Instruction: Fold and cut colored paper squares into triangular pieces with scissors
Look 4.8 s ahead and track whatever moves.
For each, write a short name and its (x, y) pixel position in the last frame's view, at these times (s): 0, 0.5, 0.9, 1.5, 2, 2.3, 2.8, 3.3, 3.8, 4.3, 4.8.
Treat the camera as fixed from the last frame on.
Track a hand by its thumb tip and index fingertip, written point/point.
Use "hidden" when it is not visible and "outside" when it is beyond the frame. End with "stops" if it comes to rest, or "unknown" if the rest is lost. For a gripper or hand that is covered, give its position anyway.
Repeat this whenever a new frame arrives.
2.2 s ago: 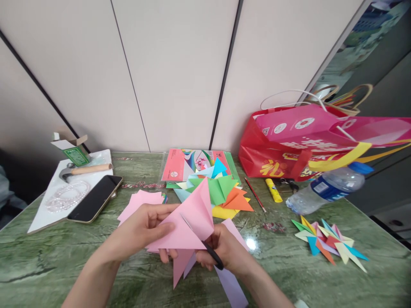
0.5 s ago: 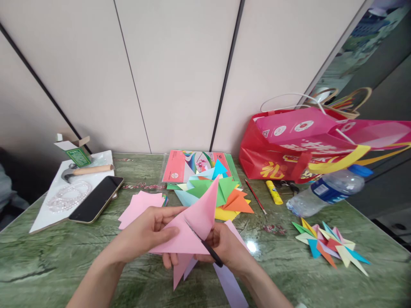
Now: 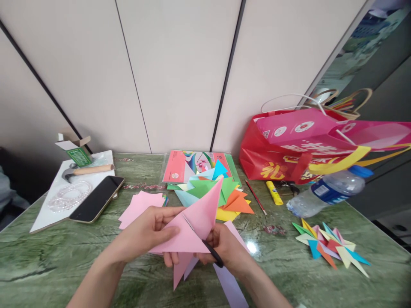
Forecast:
black-handled scissors: (207, 245) (206, 243) (205, 242) (209, 235) (210, 233) (206, 244) (221, 233) (223, 223) stops
creased pink paper: (198, 218) (198, 218) (197, 217) (205, 204) (197, 201) (198, 212) (196, 193) (193, 230) (198, 216) stops
left hand: (186, 228)/(197, 208) (185, 230)/(196, 209) (184, 227)/(195, 208) (183, 229)/(187, 198) (179, 216)/(177, 203) (186, 212)/(190, 199) (176, 201)/(175, 182) (182, 210)/(190, 206) (196, 220)/(202, 210) (194, 218)/(202, 210) (195, 221)/(200, 204)
right hand: (195, 266)/(196, 244) (193, 263)/(196, 243) (193, 261)/(197, 245) (196, 244)/(204, 237) (201, 243)/(205, 230) (198, 257)/(200, 239) (209, 242)/(207, 224) (205, 230)/(206, 216) (205, 225)/(211, 209) (202, 229)/(208, 215) (204, 225)/(210, 213)

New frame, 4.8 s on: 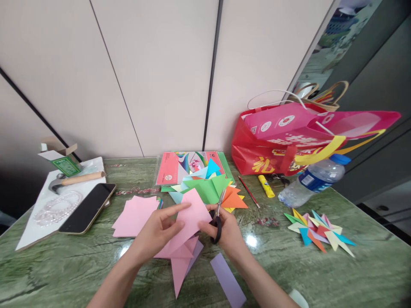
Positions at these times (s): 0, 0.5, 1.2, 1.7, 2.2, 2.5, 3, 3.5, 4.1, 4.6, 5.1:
black-handled scissors: (217, 221) (203, 235) (201, 244) stops
creased pink paper: (190, 218) (167, 196) (181, 205) (181, 206) (181, 206) (181, 206) (181, 206) (182, 210) stops
left hand: (188, 222)/(193, 205) (170, 211)/(168, 188) (178, 225)/(183, 203) (176, 226)/(182, 204) (177, 228)/(184, 203) (178, 229)/(185, 203) stops
right hand: (197, 226)/(203, 213) (187, 252)/(188, 230) (190, 266)/(180, 243) (189, 264)/(182, 246) (191, 268)/(183, 249) (189, 264)/(185, 250) (189, 261)/(184, 248) (188, 268)/(184, 244) (191, 269)/(184, 248) (188, 260)/(185, 250) (187, 257)/(186, 250)

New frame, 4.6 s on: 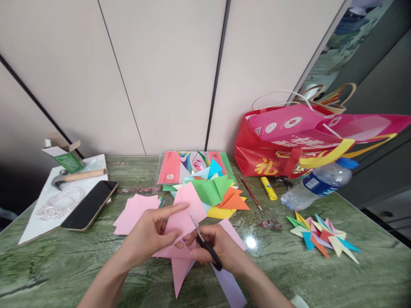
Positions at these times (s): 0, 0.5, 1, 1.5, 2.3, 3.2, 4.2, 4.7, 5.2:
creased pink paper: (186, 211) (186, 211) (188, 217) (189, 218) (187, 222) (186, 226) stops
left hand: (182, 233)/(191, 205) (181, 230)/(188, 204) (184, 236)/(192, 207) (183, 236)/(191, 204) (189, 216)/(187, 226) (189, 218)/(182, 232) (189, 220)/(185, 233) (184, 211)/(176, 228) (185, 212)/(178, 229)
right hand: (190, 261)/(187, 250) (188, 258)/(187, 250) (191, 267)/(189, 249) (190, 267)/(194, 252) (188, 263)/(197, 255) (191, 270)/(187, 245) (187, 263)/(187, 250) (186, 268)/(185, 251) (191, 273)/(185, 248)

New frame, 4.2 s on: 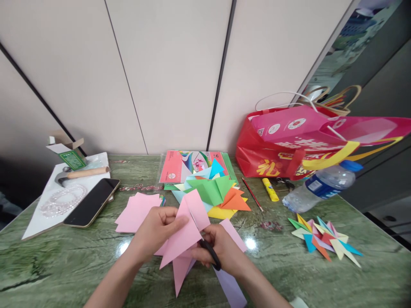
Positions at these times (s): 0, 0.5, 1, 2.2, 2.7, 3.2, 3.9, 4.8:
creased pink paper: (187, 226) (188, 227) (186, 228) (182, 233) (182, 233) (182, 234) (184, 235) (184, 240)
left hand: (191, 219)/(186, 231) (186, 210)/(178, 227) (187, 211)/(179, 227) (187, 211)/(174, 229) (186, 213)/(174, 229) (187, 215)/(176, 231) (183, 209)/(173, 227) (184, 213)/(173, 231)
right hand: (188, 262)/(188, 249) (187, 267)/(186, 250) (192, 272)/(186, 247) (188, 261)/(187, 239) (187, 260)/(187, 241) (186, 260)/(192, 245) (185, 264)/(189, 243) (187, 264)/(193, 236)

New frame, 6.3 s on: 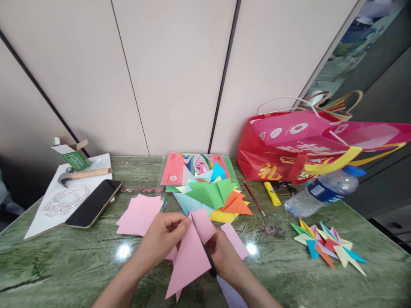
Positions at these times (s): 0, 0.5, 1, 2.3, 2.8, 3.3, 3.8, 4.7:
black-handled scissors: (209, 258) (207, 255) (206, 251) (221, 211) (220, 210) (227, 210) (217, 230) (199, 246)
creased pink paper: (191, 255) (190, 257) (189, 258) (188, 257) (177, 250) stops
creased green paper: (209, 194) (209, 194) (209, 194) (209, 194) (209, 193) (210, 191) (190, 204) (181, 193)
left hand: (190, 220)/(181, 239) (190, 220)/(179, 239) (189, 221)/(179, 239) (189, 233)/(201, 228) (192, 231)/(199, 215) (194, 230)/(200, 214) (200, 218)/(202, 212) (179, 201)/(179, 209)
right hand: (187, 261)/(193, 235) (187, 263)/(195, 244) (187, 262)/(198, 247) (210, 209)/(218, 204) (211, 209)/(217, 203) (216, 205)/(223, 199) (200, 233)/(205, 216) (183, 265)/(185, 239)

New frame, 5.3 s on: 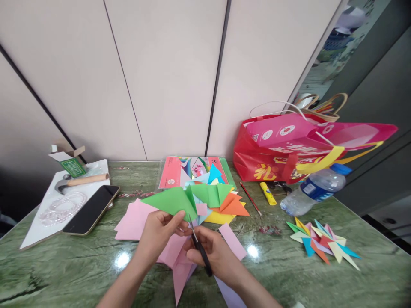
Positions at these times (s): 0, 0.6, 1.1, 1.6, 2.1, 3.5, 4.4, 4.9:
left hand: (188, 213)/(189, 227) (188, 212)/(188, 226) (188, 212)/(187, 225) (188, 213)/(187, 225) (187, 213)/(188, 226) (187, 212)/(189, 227) (193, 218)/(179, 238) (193, 218)/(181, 238)
right hand: (184, 258)/(185, 243) (185, 261)/(185, 244) (186, 261)/(186, 245) (185, 262)/(186, 243) (185, 267)/(186, 244) (185, 254)/(187, 248) (186, 260)/(190, 241) (185, 255)/(190, 244)

